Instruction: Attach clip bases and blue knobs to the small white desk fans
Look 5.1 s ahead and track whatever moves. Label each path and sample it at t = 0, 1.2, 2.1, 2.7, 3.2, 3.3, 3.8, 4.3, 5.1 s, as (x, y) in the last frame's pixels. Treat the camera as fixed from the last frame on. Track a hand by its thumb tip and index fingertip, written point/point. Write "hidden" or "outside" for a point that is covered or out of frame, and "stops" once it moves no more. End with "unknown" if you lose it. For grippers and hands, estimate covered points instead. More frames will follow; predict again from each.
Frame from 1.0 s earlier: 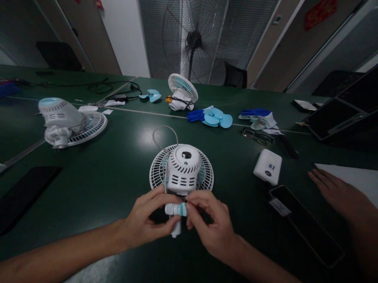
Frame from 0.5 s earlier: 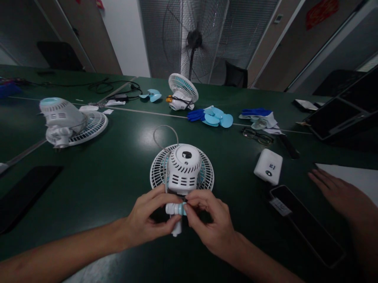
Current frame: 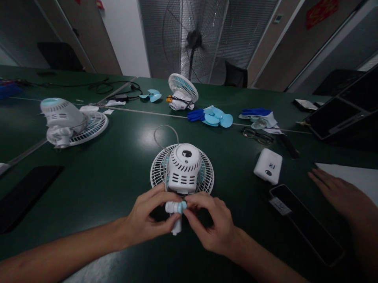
white desk fan with dark rear hole: (182, 169) (183, 170) (179, 147) (149, 110) stops
white desk fan with blue rear cap: (72, 123) (72, 123) (72, 123) (72, 123) (72, 123) (70, 124) (70, 125) (107, 149) (199, 159)
blue screw knob: (182, 207) (181, 208) (161, 159) (141, 116) stops
white hinge bracket: (176, 219) (176, 219) (158, 169) (141, 123) stops
white hinge bracket: (61, 141) (61, 141) (61, 141) (61, 141) (67, 149) (68, 151) (72, 156) (103, 196) (174, 192)
left hand: (175, 213)/(180, 203) (176, 213)/(181, 203) (165, 164)/(162, 158) (132, 125)/(128, 116) (73, 136)/(63, 126) (73, 135)/(64, 127) (75, 132)/(64, 126) (114, 164)/(111, 164) (180, 183)/(189, 174)
right hand: (189, 214)/(185, 204) (189, 211)/(185, 206) (198, 200)/(190, 196) (196, 204)/(187, 203) (195, 204)/(186, 205) (195, 205)/(186, 205) (194, 205)/(184, 205) (192, 204)/(183, 205) (225, 164)/(219, 151)

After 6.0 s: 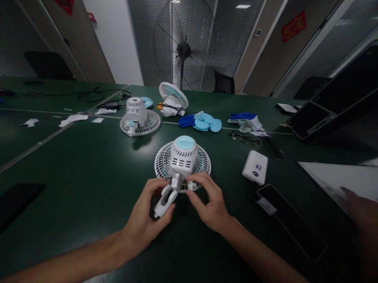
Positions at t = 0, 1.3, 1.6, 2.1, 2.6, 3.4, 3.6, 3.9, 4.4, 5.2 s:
white hinge bracket: (165, 202) (169, 191) (172, 192) stops
white screw knob: (191, 186) (188, 190) (187, 189) (185, 186) (183, 189) stops
left hand: (169, 203)/(170, 187) (172, 198)/(169, 179) (177, 201)/(172, 179) (175, 199)/(177, 181) (177, 196)/(183, 185) stops

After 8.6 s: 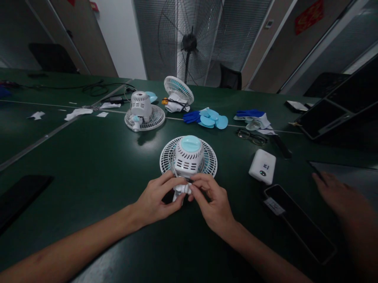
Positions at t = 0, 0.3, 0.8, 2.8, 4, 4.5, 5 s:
white desk fan with dark rear hole: (144, 112) (144, 112) (144, 112) (144, 112) (149, 131) (167, 153) (166, 152)
white desk fan with blue rear cap: (188, 158) (189, 158) (189, 158) (64, 125) (62, 128) stops
white hinge bracket: (136, 127) (136, 127) (136, 127) (136, 127) (148, 152) (157, 187) (150, 186)
white hinge bracket: (177, 193) (177, 193) (176, 193) hidden (46, 148) stops
left hand: (181, 194)/(187, 184) (181, 194)/(187, 183) (180, 194)/(187, 184) (79, 130)/(50, 118) (148, 144)/(148, 143) (158, 177)/(163, 174) (153, 185)/(152, 173)
right hand: (194, 189)/(192, 180) (195, 195)/(187, 187) (196, 194)/(188, 187) (198, 193)/(190, 193) (210, 190)/(207, 184) (314, 173)/(334, 188) (232, 187)/(234, 176)

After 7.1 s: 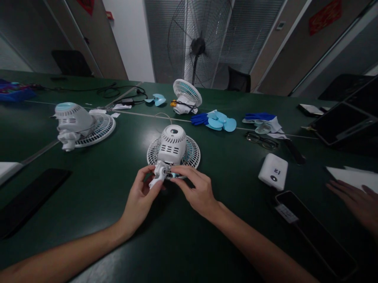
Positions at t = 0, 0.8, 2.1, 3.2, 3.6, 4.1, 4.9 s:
white desk fan with dark rear hole: (174, 151) (175, 151) (192, 159) stops
blue screw knob: (174, 175) (183, 169) (196, 183) stops
white hinge bracket: (157, 178) (178, 179) (193, 196) stops
left hand: (161, 180)/(156, 169) (178, 183)/(170, 171) (191, 194)/(196, 183) (189, 194)/(197, 181) (188, 195)/(194, 176) (187, 194)/(194, 179) (187, 194)/(193, 175)
right hand: (175, 179)/(169, 171) (185, 173)/(180, 166) (202, 188)/(200, 189) (203, 202)/(196, 194) (205, 194)/(200, 177) (208, 203)/(200, 189) (209, 197)/(204, 180)

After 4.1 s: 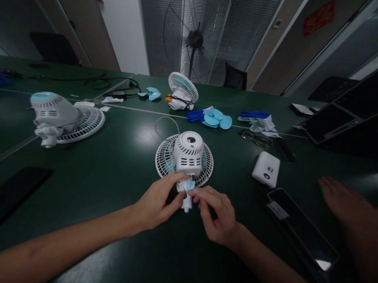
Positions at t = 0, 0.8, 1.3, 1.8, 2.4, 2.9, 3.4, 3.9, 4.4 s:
right hand: (203, 203)/(195, 190) (204, 198)/(199, 181) (203, 196)/(199, 178) (203, 199)/(203, 179) (204, 199)/(204, 179) (204, 196)/(205, 176) (204, 192)/(206, 170) (204, 190)/(204, 169) (206, 194)/(206, 173)

